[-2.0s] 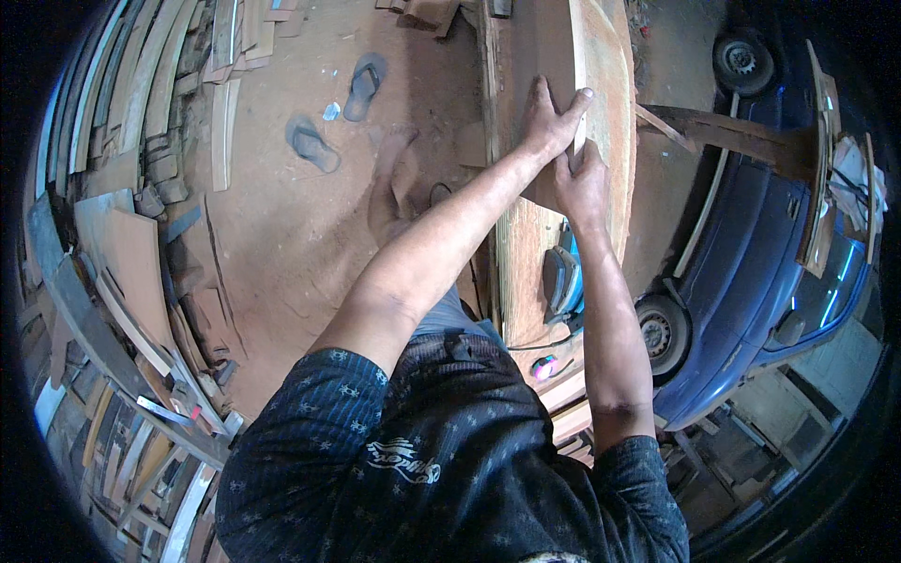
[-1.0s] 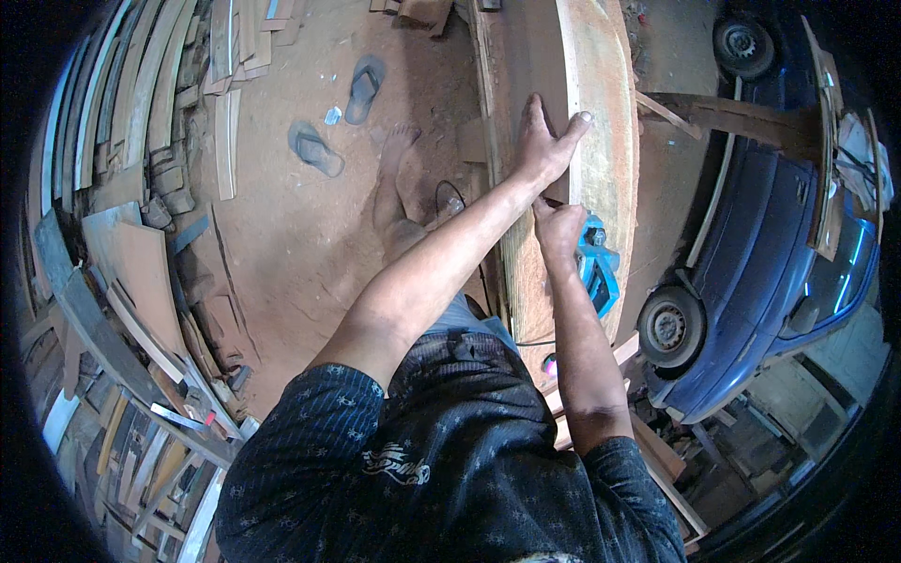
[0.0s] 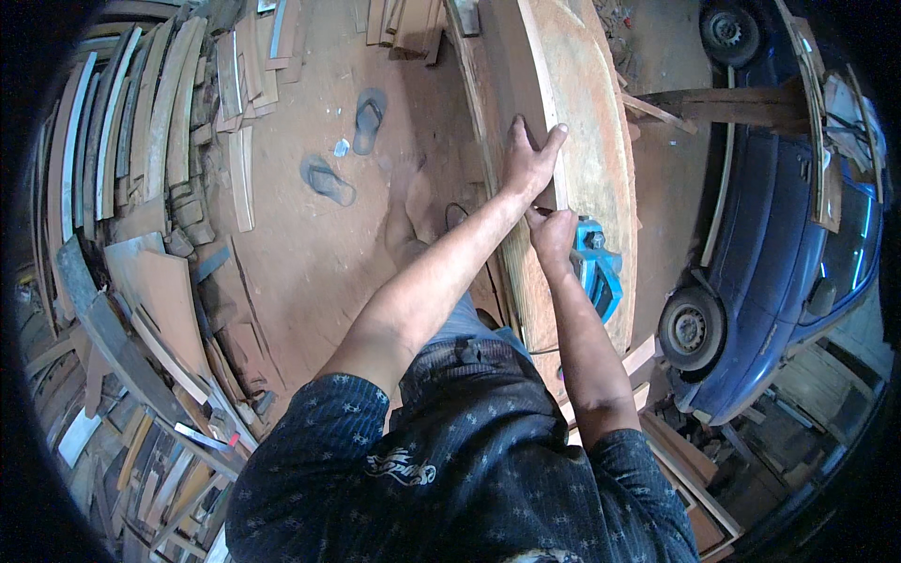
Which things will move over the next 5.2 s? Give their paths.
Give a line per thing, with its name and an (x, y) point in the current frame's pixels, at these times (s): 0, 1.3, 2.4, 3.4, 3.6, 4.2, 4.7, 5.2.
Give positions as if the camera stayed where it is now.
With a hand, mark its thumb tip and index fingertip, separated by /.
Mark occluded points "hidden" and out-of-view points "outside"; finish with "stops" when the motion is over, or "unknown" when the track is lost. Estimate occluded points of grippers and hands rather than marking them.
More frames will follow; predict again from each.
wide wooden board: (524, 84) (524, 83) (525, 128) (533, 142) stops
left hand: (564, 129)/(515, 118) (539, 124)/(526, 121) (431, 217)/(424, 199) (428, 241)/(435, 217) (425, 239)/(431, 216) (433, 238)/(441, 216) (418, 222)/(431, 203) (337, 198)/(324, 184)
right hand: (524, 204)/(541, 202) (522, 201)/(532, 199) (536, 196)/(546, 193) (553, 228)/(578, 217) (565, 230)/(581, 209) (580, 228)/(592, 210) (426, 253)/(431, 237) (419, 236)/(422, 226)

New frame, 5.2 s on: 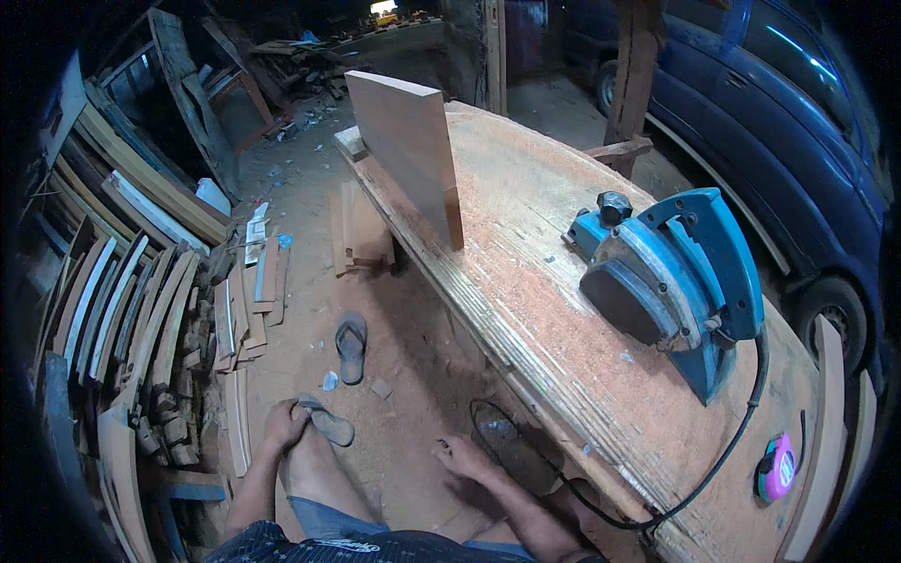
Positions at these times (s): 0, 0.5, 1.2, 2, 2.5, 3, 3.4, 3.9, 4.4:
left hand: (310, 412)/(296, 400) (292, 415)/(282, 411) (304, 414)/(293, 410) (312, 413)/(301, 409) (311, 415)/(300, 409) (312, 417)/(301, 410) (314, 418)/(304, 411) (323, 426)/(317, 421) (326, 192)/(335, 120)
right hand: (434, 450)/(438, 439) (445, 441)/(450, 429) (445, 433)/(449, 424) (450, 428)/(453, 421) (448, 431)/(453, 426) (456, 431)/(461, 419) (462, 434)/(468, 426) (465, 468)/(471, 464) outside

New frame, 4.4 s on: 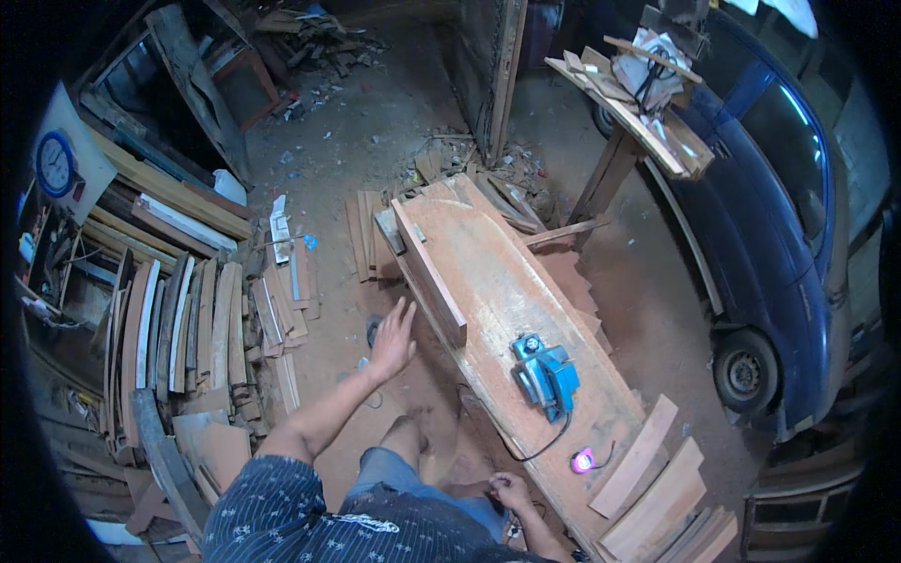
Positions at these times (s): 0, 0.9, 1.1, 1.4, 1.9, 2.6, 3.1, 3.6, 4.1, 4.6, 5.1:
wide wooden board: (429, 265) (481, 266) (455, 269) (448, 275) (438, 267) (433, 271) (440, 290) (435, 285) (446, 292) (445, 281) (466, 307)
blue electric hand planer: (545, 376) (545, 376) (545, 376) (545, 376) (545, 376) (545, 376) (546, 377) (533, 380) (481, 348) (450, 297) (414, 235)
left hand: (413, 342)/(411, 306) (417, 216)/(433, 213) (408, 238)/(420, 238) (434, 252)/(424, 266) (433, 252)/(422, 265) (427, 254)/(416, 265) (433, 266)/(427, 281) (420, 250)/(408, 259) (407, 215)/(394, 213) (383, 214)/(395, 217) (400, 224)/(410, 226)
right hand: (490, 482)/(491, 479) (463, 325)/(477, 302) (457, 315)/(466, 305) (454, 313)/(463, 307) (446, 304)/(456, 294) (436, 300)/(453, 285) (549, 390)/(563, 378) (557, 371)/(550, 387) (493, 356)/(497, 363) (462, 295)/(466, 304) (426, 217)/(429, 240)

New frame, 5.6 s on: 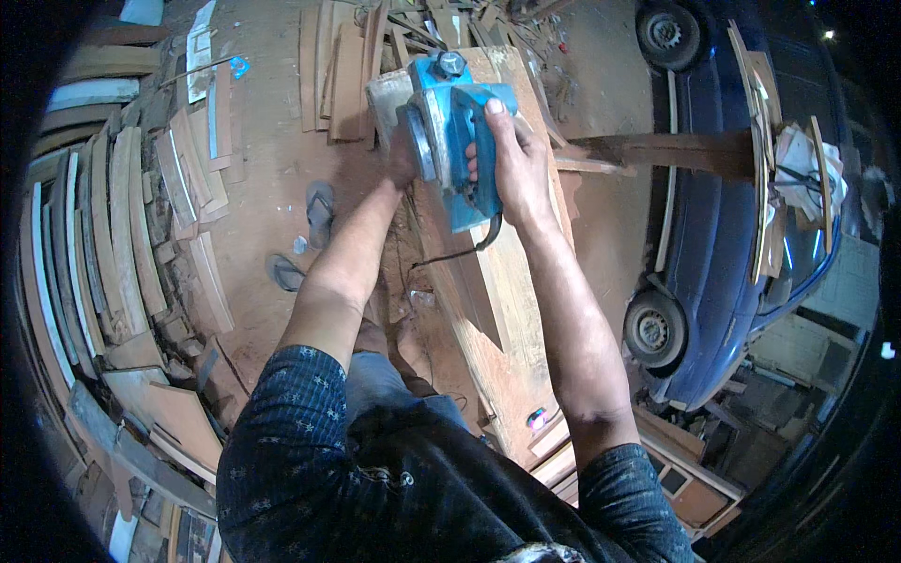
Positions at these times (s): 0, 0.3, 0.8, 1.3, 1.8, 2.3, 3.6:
wide wooden board: (476, 260) (452, 220) (441, 204) (441, 220) (438, 209) (449, 215) (445, 194)
blue electric hand planer: (456, 138) (498, 251) (521, 371) (530, 402) (520, 317) (527, 389) (493, 256)
left hand: (413, 113)/(432, 113) (413, 114)/(425, 112) (400, 106)/(410, 105) (401, 105)/(415, 106) (400, 107)/(412, 106) (405, 107)/(410, 105) (402, 115)/(413, 113)
right hand: (497, 104)/(477, 133) (528, 261)/(514, 258) (546, 411)/(540, 388) (552, 443)/(544, 426) (529, 347)/(527, 333) (549, 430)/(543, 417) (528, 268)/(515, 278)

